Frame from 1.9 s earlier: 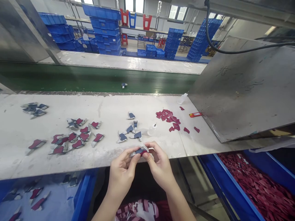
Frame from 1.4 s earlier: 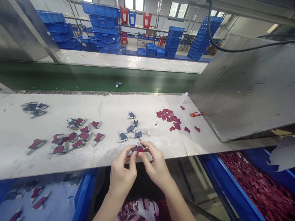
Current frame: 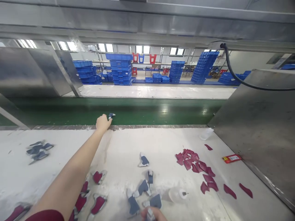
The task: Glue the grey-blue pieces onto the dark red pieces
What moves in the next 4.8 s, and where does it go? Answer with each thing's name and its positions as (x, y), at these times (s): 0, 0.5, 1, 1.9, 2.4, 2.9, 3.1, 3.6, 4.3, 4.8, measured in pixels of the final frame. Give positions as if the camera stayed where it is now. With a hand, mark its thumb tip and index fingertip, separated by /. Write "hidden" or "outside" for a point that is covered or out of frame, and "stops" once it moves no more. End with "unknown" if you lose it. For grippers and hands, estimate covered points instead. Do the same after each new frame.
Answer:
grey-blue piece with dark red panel: hidden hidden outside outside (112, 194) stops
grey-blue piece: (111, 116) (127, 122) outside outside outside outside outside outside outside outside
translucent glue bottle: (177, 195) (177, 195) (177, 195) (177, 195) (177, 195) (177, 195) outside outside outside outside
left hand: (112, 118)/(109, 117) (124, 124)/(124, 121) outside outside outside outside outside/(151, 217) outside outside outside

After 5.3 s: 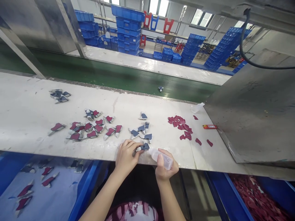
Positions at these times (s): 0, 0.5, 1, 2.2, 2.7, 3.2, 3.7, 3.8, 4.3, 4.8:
grey-blue piece: (144, 147) (144, 147) (144, 146) (145, 150) (146, 146) (146, 146) (146, 146) (146, 146) (148, 148) (151, 152)
grey-blue piece: (160, 89) (160, 89) (160, 89) (160, 89) (160, 89) (135, 78) (143, 113) stops
translucent glue bottle: (162, 159) (158, 157) (159, 157) (178, 151) (157, 131) stops
left hand: (141, 149)/(143, 146) (141, 150)/(143, 146) (141, 149)/(143, 146) (143, 152)/(144, 148) (132, 88)/(127, 85) (135, 86)/(132, 86) (139, 123)/(139, 119) (141, 139)/(139, 132) (146, 151)/(146, 146) (149, 158)/(149, 151)
right hand: (160, 154)/(159, 151) (155, 153)/(155, 149) (156, 153)/(155, 149) (177, 148)/(175, 145) (153, 134)/(157, 127) (167, 120)/(171, 115) (173, 117)/(171, 119) (176, 121)/(174, 123) (158, 147)/(156, 143) (157, 150)/(157, 151)

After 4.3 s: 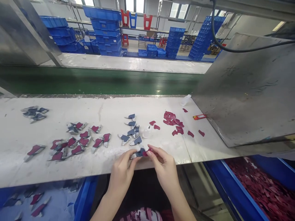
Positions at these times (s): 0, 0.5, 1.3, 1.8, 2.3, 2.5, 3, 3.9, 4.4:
grey-blue piece: (140, 153) (141, 159) (141, 161) (147, 160) (148, 161) (148, 160) (148, 159) (138, 159) (126, 155)
flat dark red piece: (147, 152) (144, 158) (143, 161) (146, 164) (146, 166) (146, 164) (147, 160) (139, 161) (126, 156)
left hand: (137, 157)/(137, 152) (139, 165)/(138, 159) (141, 168)/(140, 162) (141, 169)/(144, 164) (141, 171)/(145, 166) (141, 172)/(146, 168) (140, 168)/(144, 162) (137, 166)/(140, 154) (122, 156)/(122, 150)
right hand: (149, 151)/(147, 147) (147, 156)/(147, 156) (146, 159)/(145, 160) (149, 162)/(142, 153) (148, 163)/(143, 158) (147, 163)/(144, 160) (143, 160)/(141, 156) (142, 156)/(138, 159) (140, 153)/(133, 152)

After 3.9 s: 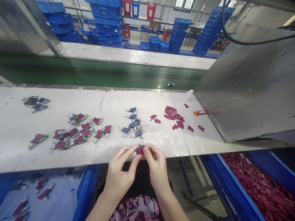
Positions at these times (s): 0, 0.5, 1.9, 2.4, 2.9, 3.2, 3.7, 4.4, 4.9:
grey-blue piece: (139, 150) (127, 146) hidden hidden hidden hidden hidden hidden hidden
grey-blue piece: (171, 84) (171, 84) (151, 80) (138, 130) (134, 139) (135, 138) (134, 138) (132, 140) (132, 140)
translucent glue bottle: (147, 125) (147, 125) hidden (162, 134) (155, 144) (154, 143) (156, 144) (152, 144) (150, 143)
flat dark red piece: (140, 151) (127, 147) hidden hidden hidden hidden hidden hidden hidden
left hand: (138, 156)/(141, 145) (123, 147)/(123, 141) (152, 82)/(150, 79) (126, 136)/(129, 136) (132, 145)/(133, 142) stops
right hand: (143, 146)/(139, 149) (141, 144)/(134, 143) unknown

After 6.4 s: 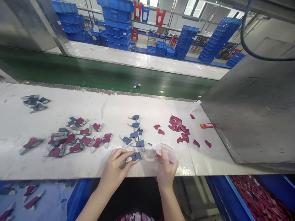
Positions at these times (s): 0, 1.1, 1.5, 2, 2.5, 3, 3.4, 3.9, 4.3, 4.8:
grey-blue piece: (135, 157) (135, 156) (135, 156) (141, 164) (145, 171) (148, 170) (154, 178) (154, 172) (150, 171) (147, 167)
grey-blue piece: (137, 85) (138, 96) (148, 120) stops
translucent glue bottle: (166, 153) (153, 140) stops
flat dark red piece: (161, 131) (159, 131) (169, 151) (144, 168) (146, 176) hidden hidden hidden (151, 178) (149, 170)
left hand: (133, 161)/(134, 152) (138, 97)/(141, 93) (134, 155)/(129, 146) (139, 169)/(140, 163) (142, 176)/(144, 169) (146, 182)/(147, 172) (149, 187)/(150, 177) (147, 181)/(154, 174) (145, 179)/(151, 175) (143, 173)/(146, 166)
right hand: (163, 149)/(161, 146) (159, 132)/(159, 132) (168, 150)/(166, 149) (149, 164)/(148, 166) (152, 171)/(152, 176) (152, 179)/(153, 185) (157, 184)/(176, 191) (156, 176)/(153, 169) (156, 175)/(150, 167) (149, 171)/(145, 162)

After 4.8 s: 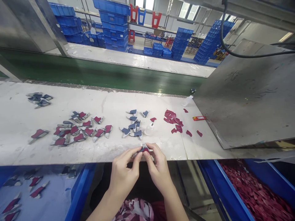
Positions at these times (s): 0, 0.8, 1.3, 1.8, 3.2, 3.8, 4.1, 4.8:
grey-blue piece: (143, 150) (140, 155) (136, 151) hidden hidden hidden hidden hidden
grey-blue piece: (193, 91) (193, 91) (193, 91) (193, 91) (172, 74) (139, 142) (139, 145) (139, 144)
translucent glue bottle: (149, 129) (149, 129) (149, 129) (149, 129) (161, 127) (161, 138) (159, 148) (159, 148)
flat dark red piece: (145, 150) (142, 156) (137, 151) hidden hidden hidden hidden hidden
left hand: (140, 154)/(143, 149) (141, 159)/(145, 152) (138, 155)/(140, 150) (99, 123)/(94, 116) (163, 87)/(162, 85) (135, 145)/(137, 143) (137, 148)/(136, 144) (137, 149)/(136, 145)
right hand: (145, 152)/(142, 146) (144, 151)/(139, 154) (139, 151)/(135, 146) (156, 139)/(155, 133) (155, 132)/(158, 124) (155, 138)/(158, 131) (154, 145)/(154, 144) (155, 145)/(155, 144)

